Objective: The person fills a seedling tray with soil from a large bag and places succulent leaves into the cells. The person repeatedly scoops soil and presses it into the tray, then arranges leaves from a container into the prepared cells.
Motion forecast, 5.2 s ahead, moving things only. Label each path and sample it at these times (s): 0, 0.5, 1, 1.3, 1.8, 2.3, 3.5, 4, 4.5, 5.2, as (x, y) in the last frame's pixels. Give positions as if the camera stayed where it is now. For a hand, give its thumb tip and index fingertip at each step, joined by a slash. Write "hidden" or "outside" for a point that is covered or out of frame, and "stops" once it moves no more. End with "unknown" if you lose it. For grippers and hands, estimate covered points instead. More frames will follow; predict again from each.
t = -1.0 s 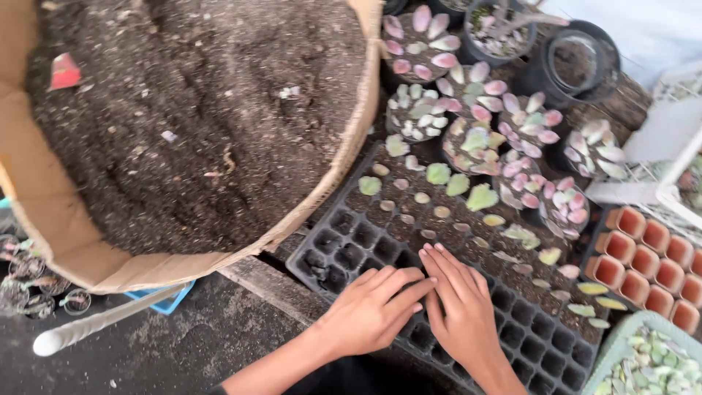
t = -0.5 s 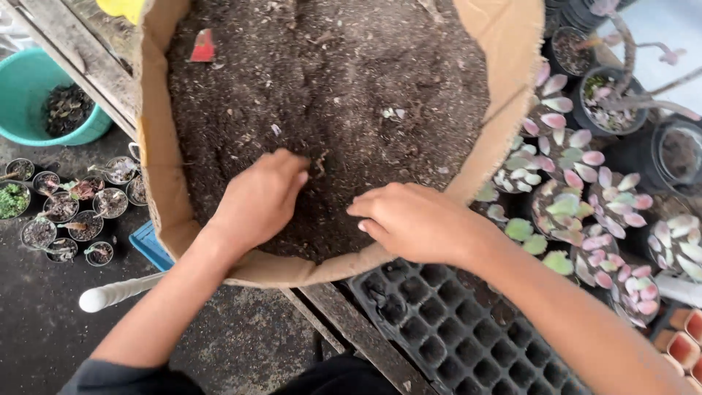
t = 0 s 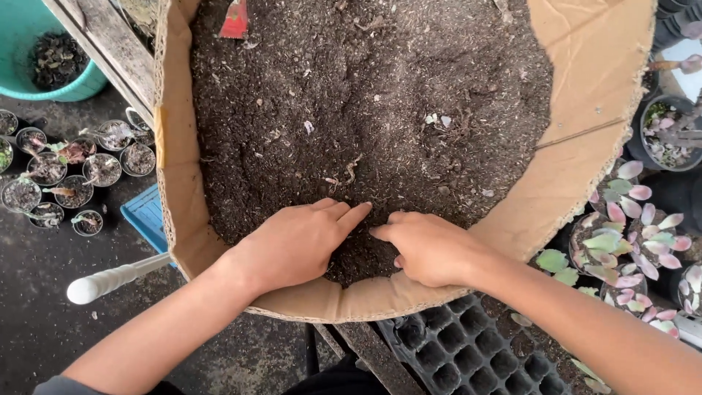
small clump of dark soil: hidden hidden (392, 247) (529, 293) (572, 377) (569, 378) hidden hidden hidden hidden
left hand: (325, 231)/(360, 206) (322, 241)/(367, 208) (331, 228)/(362, 209) (363, 214)/(418, 199) outside outside/(537, 393) (514, 383)/(531, 364) (517, 388)/(532, 362) (514, 379)/(533, 354) (511, 380)/(532, 357)
right hand: (400, 262)/(385, 236) (387, 276)/(367, 266) (393, 267)/(381, 265) (516, 300)/(496, 285) (562, 381)/(550, 364) (558, 379)/(556, 357) (541, 391)/(549, 365) outside/(547, 371) (530, 394)/(543, 363) (528, 383)/(542, 351)

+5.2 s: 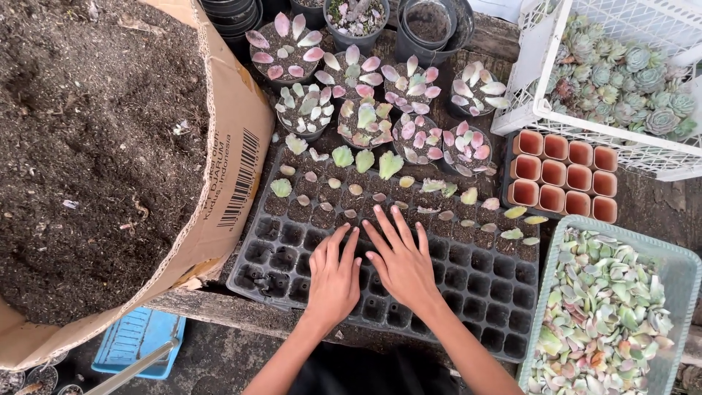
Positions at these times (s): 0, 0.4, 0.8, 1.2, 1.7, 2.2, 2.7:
right hand: (368, 253)/(364, 223) (367, 256)/(366, 225) (366, 258)/(364, 226) (382, 257)/(380, 228) (375, 251)/(384, 224) (364, 245)/(365, 214) (361, 266)/(364, 229)

